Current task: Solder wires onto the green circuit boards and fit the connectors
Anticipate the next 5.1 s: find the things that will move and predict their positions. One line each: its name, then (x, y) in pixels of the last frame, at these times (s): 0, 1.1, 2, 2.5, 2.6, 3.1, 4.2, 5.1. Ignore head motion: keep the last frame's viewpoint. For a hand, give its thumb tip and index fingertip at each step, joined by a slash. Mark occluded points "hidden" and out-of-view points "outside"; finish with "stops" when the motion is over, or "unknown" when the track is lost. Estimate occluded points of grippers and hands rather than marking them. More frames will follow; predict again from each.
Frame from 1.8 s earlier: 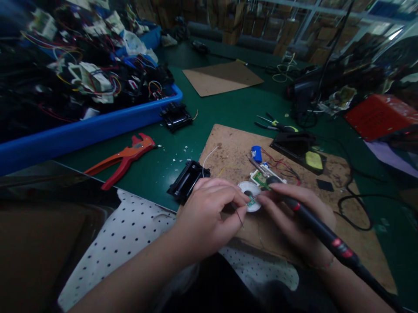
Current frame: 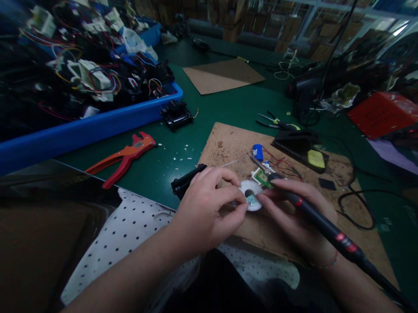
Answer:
black and red soldering iron: (308, 209) (346, 198) (339, 207) (338, 206) (337, 206) (335, 206) hidden (292, 203)
right hand: (262, 201)/(273, 183) (343, 184)/(331, 188) (331, 192)/(320, 202) stops

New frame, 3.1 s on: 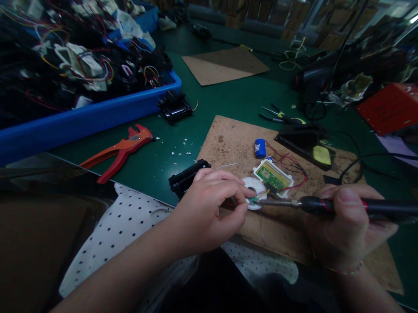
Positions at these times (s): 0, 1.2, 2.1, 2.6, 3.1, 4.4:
black and red soldering iron: (346, 207) hidden (297, 202) (300, 201) stops
black plastic housing with wires: (188, 177) (188, 177) (187, 179) (197, 175) (180, 177) (181, 180)
left hand: (240, 205)/(243, 212) (242, 205)/(244, 211) (243, 206)/(245, 210) (221, 167)/(222, 166) (236, 185)/(238, 178) (243, 199)/(246, 201)

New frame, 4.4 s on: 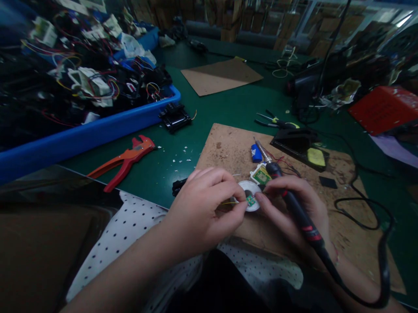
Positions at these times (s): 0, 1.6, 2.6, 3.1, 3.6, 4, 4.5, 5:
black and red soldering iron: (294, 204) (350, 219) (336, 217) (335, 217) (338, 199) (297, 197) (297, 200) (297, 202)
black plastic housing with wires: (181, 186) (189, 187) (189, 188) (189, 188) (188, 188) (188, 187) (213, 191) (212, 190)
left hand: (239, 202)/(242, 204) (240, 212)/(240, 216) (240, 214)/(240, 217) (239, 213)/(240, 219) (239, 212)/(240, 218) (238, 213)/(240, 218) (239, 184)/(242, 174) (237, 189)/(239, 191)
right hand: (261, 198)/(268, 187) (373, 206)/(334, 208) (334, 203)/(318, 214) (337, 204)/(317, 214) (317, 187)/(315, 172) (264, 196)/(273, 181) stops

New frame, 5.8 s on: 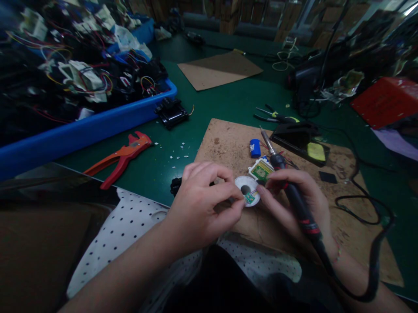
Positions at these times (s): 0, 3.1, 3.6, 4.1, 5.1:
black and red soldering iron: (295, 197) hidden (359, 213) outside (357, 126)
left hand: (239, 197)/(241, 203) (241, 204)/(244, 212) (242, 205)/(243, 212) (242, 204)/(245, 211) (245, 211)/(244, 204)

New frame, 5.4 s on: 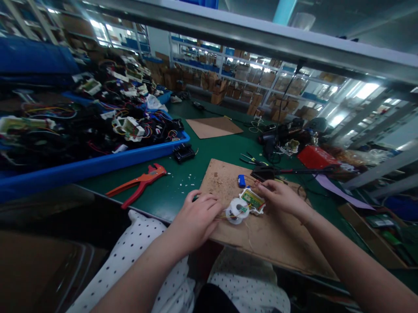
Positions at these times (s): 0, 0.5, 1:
black plastic housing with wires: (195, 199) (208, 204) (203, 190)
white-framed green circuit board with wires and blue battery: (252, 201) (250, 188) (223, 174)
left hand: (219, 219)/(225, 211) (222, 187)/(221, 188) (213, 154)/(210, 157)
right hand: (257, 188)/(259, 192) (247, 168)/(240, 169) (239, 151)/(234, 143)

